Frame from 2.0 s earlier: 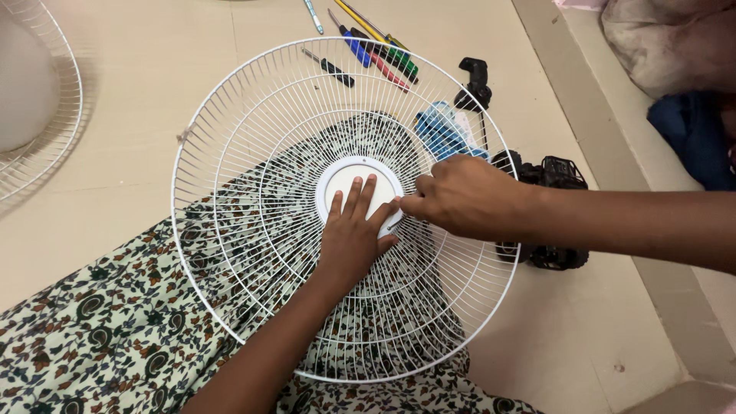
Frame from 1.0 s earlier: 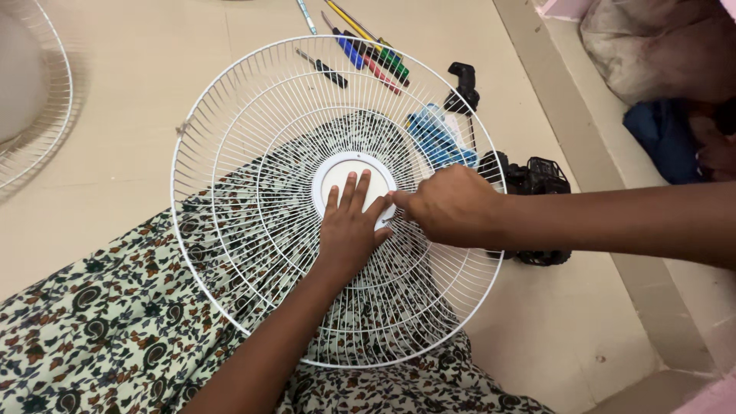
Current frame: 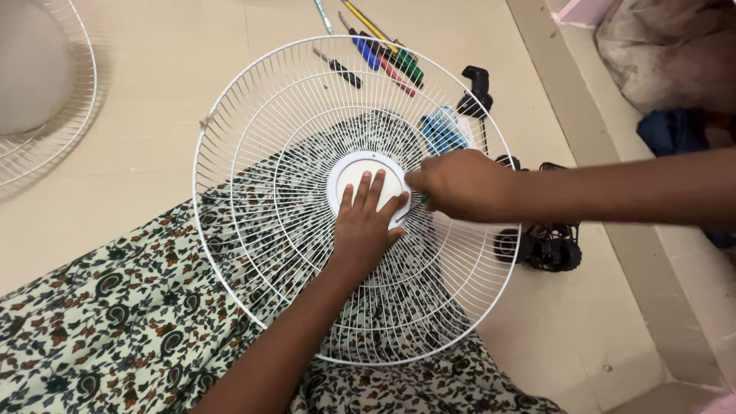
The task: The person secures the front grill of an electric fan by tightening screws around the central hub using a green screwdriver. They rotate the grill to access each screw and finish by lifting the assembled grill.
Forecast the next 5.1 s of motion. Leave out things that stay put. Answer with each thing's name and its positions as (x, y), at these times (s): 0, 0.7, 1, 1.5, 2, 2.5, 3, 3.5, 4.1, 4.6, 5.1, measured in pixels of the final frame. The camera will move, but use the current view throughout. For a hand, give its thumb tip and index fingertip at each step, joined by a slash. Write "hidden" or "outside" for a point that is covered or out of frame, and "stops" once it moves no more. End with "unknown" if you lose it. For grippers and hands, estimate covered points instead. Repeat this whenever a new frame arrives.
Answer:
right hand: (433, 207)/(424, 190) (426, 205)/(426, 193) (435, 211)/(431, 192) (437, 212)/(433, 188) (430, 212)/(450, 202) (427, 208)/(427, 196) (431, 206)/(420, 195) (430, 207)/(444, 188) (435, 209)/(447, 196) (433, 208)/(451, 208) (441, 206)/(441, 191)

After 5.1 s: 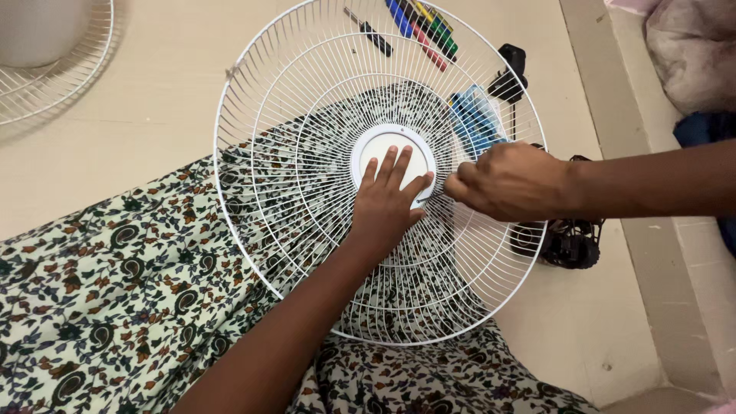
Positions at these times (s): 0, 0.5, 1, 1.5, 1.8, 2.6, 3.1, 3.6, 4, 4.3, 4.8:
white wire front fan grill: (386, 169) (393, 169) (395, 166) (391, 158) (394, 153) (395, 157) (408, 162) (410, 171) (409, 169) stops
green-handled screwdriver: (439, 194) (451, 160) outside (354, 43) (346, 40) outside (450, 106) (456, 114) (450, 118) (449, 121) (478, 130)
left hand: (423, 216)/(429, 173) (423, 212)/(430, 169) (399, 227)/(420, 153) (391, 185)/(385, 150) (394, 183)/(386, 149) (385, 186)/(373, 126) (414, 215)/(399, 118) (417, 223)/(410, 122) (418, 211)/(409, 122) (422, 164)/(414, 118) (424, 138)/(417, 122)
right hand: (468, 195)/(469, 180) (457, 173)/(462, 164) outside (362, 63)/(366, 52) (355, 65)/(362, 51) outside (422, 129)/(447, 116) (431, 138)/(455, 128) (425, 140)/(449, 132) (422, 145)/(446, 129) (481, 135)/(477, 127)

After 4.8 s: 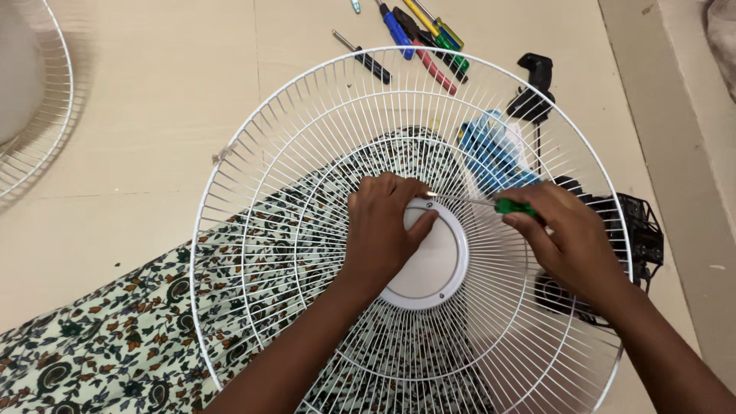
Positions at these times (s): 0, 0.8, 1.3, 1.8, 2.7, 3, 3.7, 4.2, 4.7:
green-handled screwdriver: (501, 206) (497, 211) (452, 205) (531, 208) (512, 216) (507, 214) (473, 195) (455, 193) (459, 188)
right hand: (506, 215)/(500, 200) (511, 223)/(500, 201) (506, 220)/(487, 201) (524, 222)/(531, 203) (508, 232)/(513, 207) (507, 231)/(511, 206) (507, 198)/(492, 192) (479, 184)/(474, 176) (481, 182)/(486, 171)

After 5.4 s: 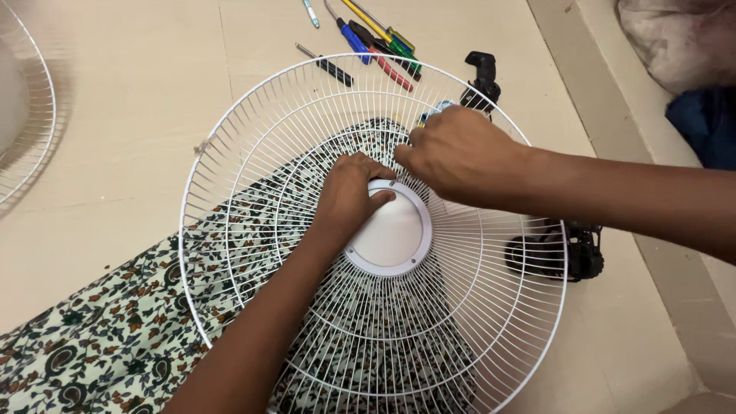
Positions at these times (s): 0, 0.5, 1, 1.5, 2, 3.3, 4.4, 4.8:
green-handled screwdriver: (404, 173) (407, 166) (417, 156) (416, 155) (402, 164) (408, 162) (412, 166) (414, 158)
right hand: (424, 163)/(427, 157) (423, 160)/(420, 146) (429, 169)/(434, 148) (426, 166)/(421, 148) (406, 169)/(438, 155) (414, 161)/(441, 148) (427, 166)/(444, 157) (433, 154)/(427, 140)

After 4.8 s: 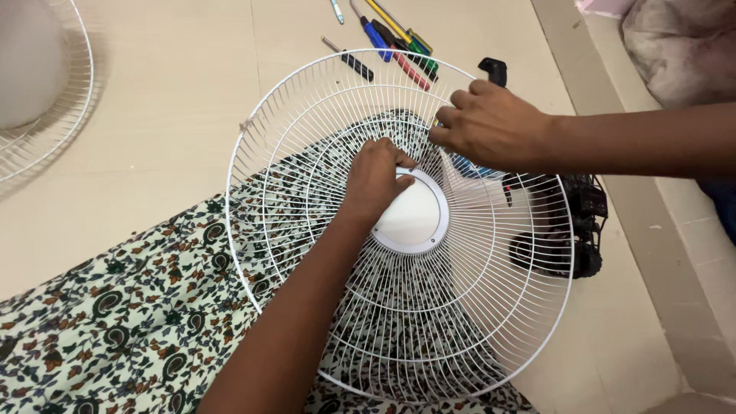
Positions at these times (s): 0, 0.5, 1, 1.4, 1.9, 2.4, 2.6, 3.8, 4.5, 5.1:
right hand: (453, 148)/(448, 135) (450, 150)/(448, 134) (433, 161)/(467, 154) (446, 153)/(441, 142) (454, 153)/(449, 132) (440, 143)/(464, 150) (457, 153)/(471, 146) (452, 154)/(452, 134) (453, 152)/(451, 135) (441, 145)/(465, 149)

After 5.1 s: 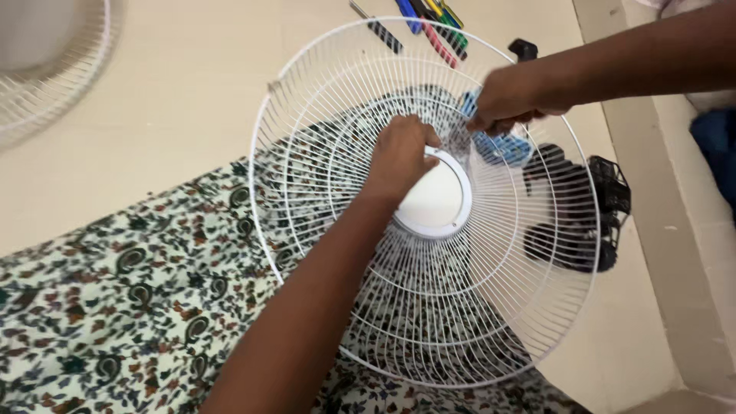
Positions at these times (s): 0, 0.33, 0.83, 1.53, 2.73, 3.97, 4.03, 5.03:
white wire front fan grill: (425, 195) (431, 198) (429, 197) (428, 198) (421, 137) (439, 188) stops
green-handled screwdriver: (465, 132) (472, 126) (468, 141) (511, 39) (355, 64) (427, 203) (425, 204) (478, 188)
left hand: (436, 164)/(435, 147) (437, 165)/(435, 150) (438, 164)/(435, 149) (426, 161)/(430, 137) (310, 77)/(297, 83) (401, 251)/(402, 154) (401, 252)/(402, 155) (409, 221)/(406, 208)
right hand: (468, 130)/(492, 136) (483, 137)/(478, 114) (467, 140)/(490, 153) (493, 27)/(496, 50) (365, 69)/(364, 65) (412, 215)/(413, 212) (413, 215)/(412, 212) (467, 202)/(454, 186)

